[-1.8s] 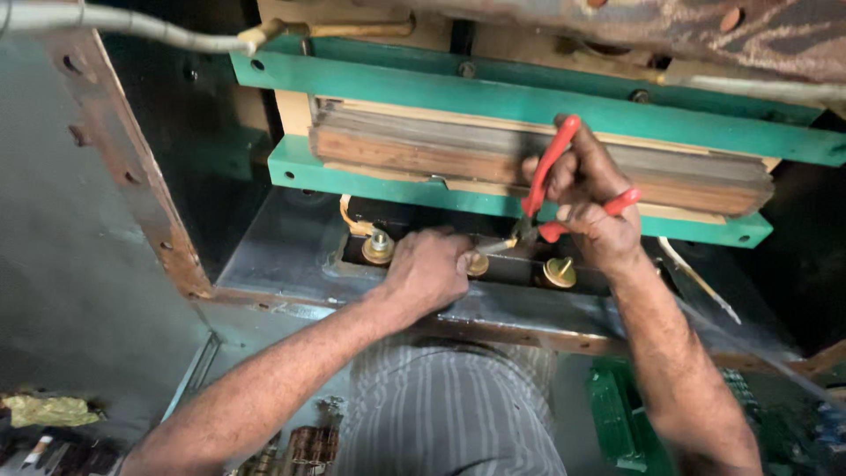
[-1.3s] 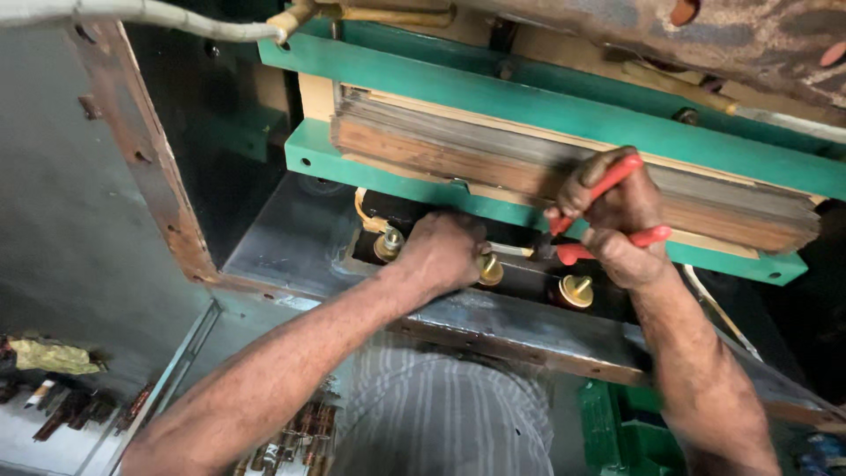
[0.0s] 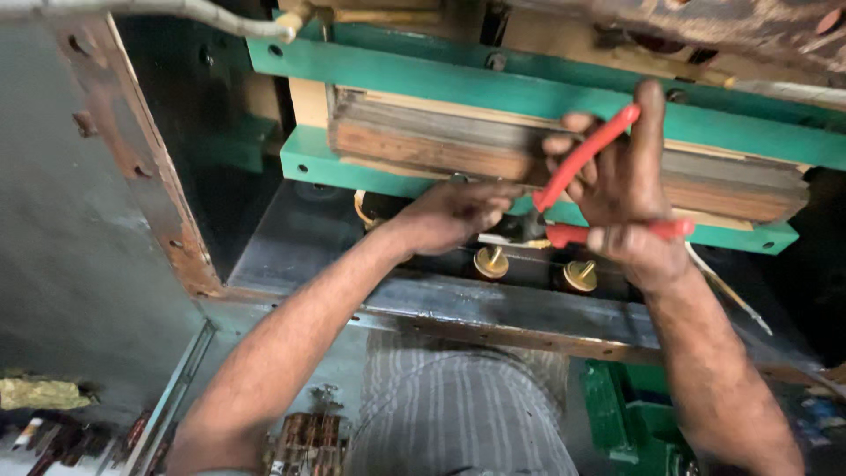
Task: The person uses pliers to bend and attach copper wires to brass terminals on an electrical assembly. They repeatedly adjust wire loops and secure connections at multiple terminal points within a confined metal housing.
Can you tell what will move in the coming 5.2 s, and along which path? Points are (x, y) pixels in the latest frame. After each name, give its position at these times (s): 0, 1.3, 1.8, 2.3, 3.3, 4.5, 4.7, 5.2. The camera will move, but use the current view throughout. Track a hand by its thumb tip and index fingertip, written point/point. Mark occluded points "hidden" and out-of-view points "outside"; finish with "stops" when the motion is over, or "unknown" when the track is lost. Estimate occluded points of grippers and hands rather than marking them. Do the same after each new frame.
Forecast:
red-handled pliers: (566, 209) (516, 194) (575, 219) (537, 211) (536, 203) (530, 155) (547, 165) (529, 173)
left hand: (490, 215)/(507, 199) (498, 221)/(502, 229) (552, 258)/(555, 251) (549, 257)/(557, 249) (553, 226)/(555, 222) (549, 220)/(545, 161) (551, 223)/(543, 170) (536, 176)/(511, 126)
right hand: (582, 243)/(640, 88) (518, 168)/(533, 114) (560, 219)/(570, 172) (549, 181)/(536, 141) (550, 156)/(525, 129) (515, 135)/(533, 93) (530, 153)/(520, 141) (514, 154)/(507, 148)

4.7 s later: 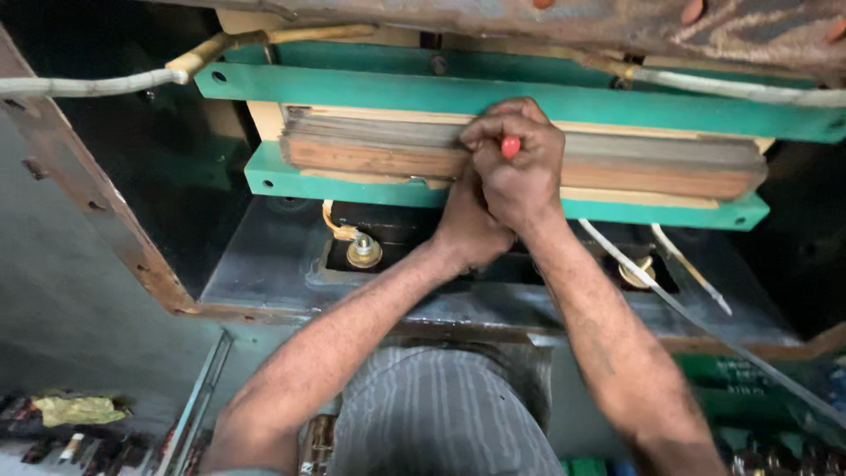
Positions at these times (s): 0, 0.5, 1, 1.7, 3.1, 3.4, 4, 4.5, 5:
red-handled pliers: (508, 159) (488, 169) (461, 156) (517, 165) (493, 194) (473, 179) (499, 178) (505, 186) (489, 160)
short paper-wrapped lead wire: hidden hidden hidden (470, 229) (498, 240) (491, 246) (490, 259) hidden hidden
left hand: (520, 215)/(507, 164) (501, 170)/(470, 123) (492, 208)/(501, 171) (532, 216)/(526, 171) (498, 226)/(523, 192) (499, 230)/(524, 200) (509, 239)/(520, 208) (507, 206)/(501, 162) (483, 196)/(489, 176)
right hand: (486, 149)/(474, 139) (463, 154)/(455, 149) (437, 147)/(475, 82) (489, 141)/(493, 103) (478, 149)/(507, 66) (428, 157)/(503, 60) (477, 159)/(513, 145) (482, 181)/(512, 168) (475, 140)/(491, 138)

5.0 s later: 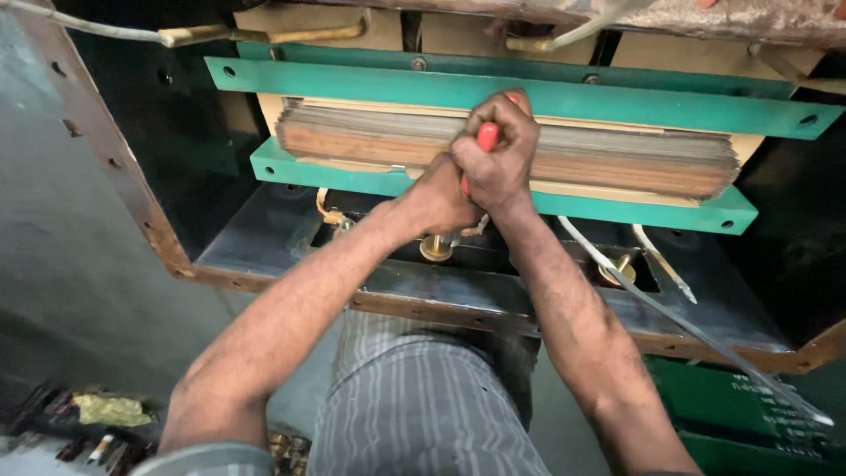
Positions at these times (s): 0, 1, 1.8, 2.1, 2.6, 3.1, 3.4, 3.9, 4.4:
red-handled pliers: (477, 161) (532, 192) (496, 201) (505, 199) (487, 208) (593, 233) (519, 236) (560, 237) (542, 249)
short paper-wrapped lead wire: hidden (475, 232) (460, 232) (464, 227) (457, 236) (474, 237) (464, 237) (468, 230) (468, 230)
left hand: (476, 199)/(482, 180) (457, 265)/(448, 228) (456, 255)/(449, 242) (457, 249)/(454, 240) (448, 253)/(434, 239) (452, 254)/(449, 243) (448, 260)/(447, 242) (470, 303)/(445, 238) (474, 294)/(449, 240)
right hand: (459, 139)/(473, 137) (550, 236)/(616, 94) (493, 215)/(494, 148) (512, 201)/(513, 142) (478, 230)/(478, 181) (545, 242)/(594, 180) (520, 232)/(550, 211) (517, 235)/(542, 223) (520, 246)/(542, 236)

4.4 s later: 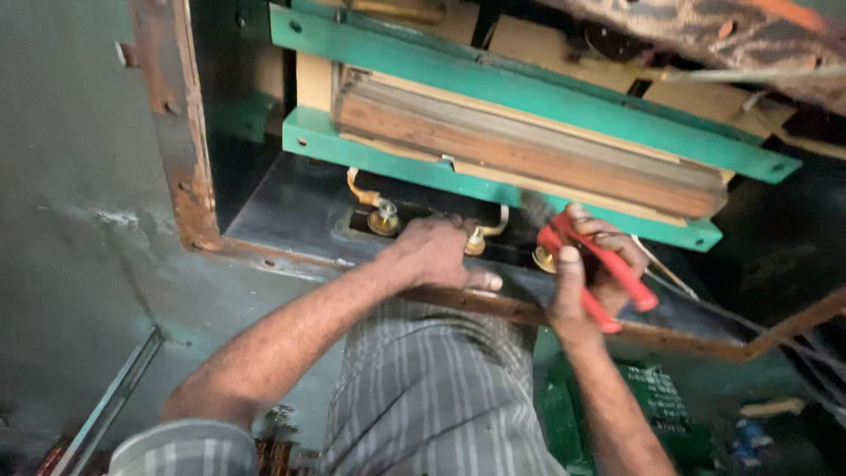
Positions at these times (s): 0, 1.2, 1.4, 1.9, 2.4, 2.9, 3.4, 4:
red-handled pliers: (579, 251) (636, 293) (653, 294) (740, 346) (732, 340) (728, 308) (712, 306) (733, 313)
paper-wrapped lead wire with bare tip: (664, 268) (664, 268) (664, 268) (664, 268) (664, 268) (661, 264) (629, 261) hidden
long flat metal lead strip: (740, 320) (740, 320) (740, 320) (777, 307) (748, 317) (742, 309) (657, 253) (706, 280)
left hand: (494, 288)/(461, 235) (388, 253)/(361, 152) (392, 244)/(379, 145) (723, 294)/(719, 264) (677, 292)/(667, 268) (677, 315)/(681, 295) (605, 254)/(588, 243) (657, 285)/(655, 283)
right hand: (556, 247)/(582, 240) (656, 297)/(673, 280) (682, 304)/(712, 283) (766, 385)/(823, 369) (756, 378)/(823, 362) (739, 333)/(802, 291) (687, 320)/(735, 271) (750, 342)/(821, 303)

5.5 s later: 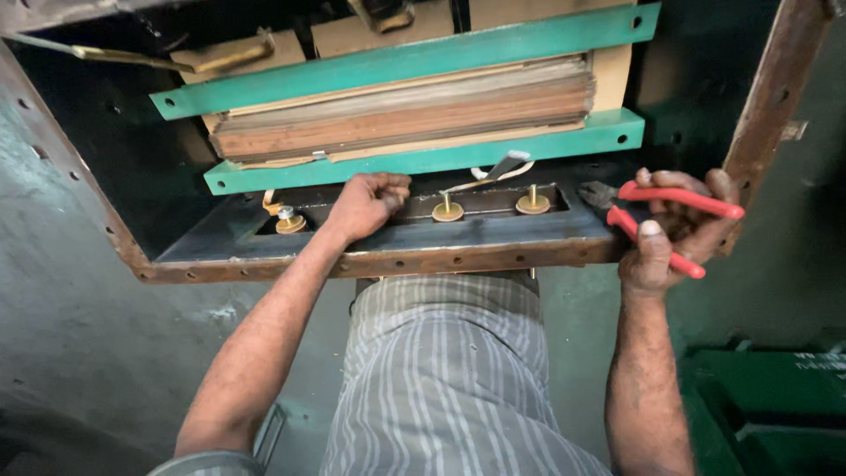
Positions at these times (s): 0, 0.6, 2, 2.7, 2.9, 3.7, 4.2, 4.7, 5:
paper-wrapped lead wire with bare tip: (473, 184) (495, 185) (495, 192) (488, 191) (487, 188) (493, 184) (494, 185) (496, 186) (487, 190)
left hand: (402, 196)/(410, 185) (447, 206)/(456, 196) (457, 210)/(452, 210) (440, 195)/(442, 190) (443, 209)/(449, 197) (449, 199)/(448, 195) (450, 199)/(453, 194) (456, 199)/(457, 192) (471, 181)/(483, 165)
right hand: (649, 226)/(714, 181) (653, 226)/(728, 186) (637, 223)/(701, 180) (640, 217)/(707, 177) stops

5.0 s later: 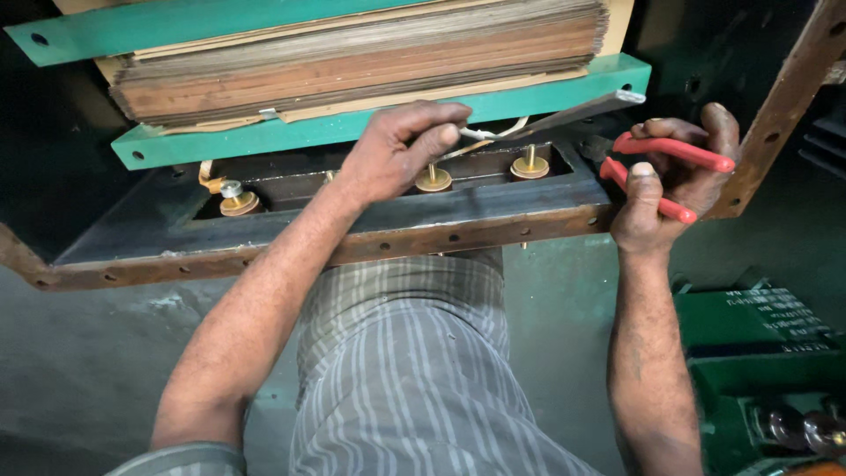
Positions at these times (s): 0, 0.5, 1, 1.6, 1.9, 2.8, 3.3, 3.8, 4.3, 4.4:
red-handled pliers: (638, 161) (635, 162) (632, 163) (635, 167) (630, 166) (623, 178) (612, 169) (583, 154) (737, 168) (757, 192)
paper-wrapped lead wire with bare tip: (473, 147) (471, 148) (469, 150) (471, 155) (471, 161) (479, 152) (491, 133) (508, 118) (527, 100) (527, 100)
long flat metal lead strip: (555, 120) (616, 73) (547, 126) (547, 126) (547, 126) (547, 126) (547, 126) (547, 126) (561, 172) (550, 151)
left hand: (456, 135)/(466, 117) (512, 122)/(517, 124) (427, 157)/(427, 151) (413, 175)/(425, 173) (410, 199)/(409, 197) (441, 181)/(431, 173) (461, 153)/(441, 157) (494, 123)/(479, 115) (491, 117)/(481, 73) (512, 93)/(502, 60)
right hand: (641, 169)/(711, 117) (638, 167)/(705, 116) (636, 169)/(701, 119) (629, 172)/(694, 120) (624, 169)/(688, 120) (628, 179)/(688, 138) (616, 175)/(667, 119) (587, 157)/(618, 99) (781, 168)/(839, 115) (812, 200)/outside

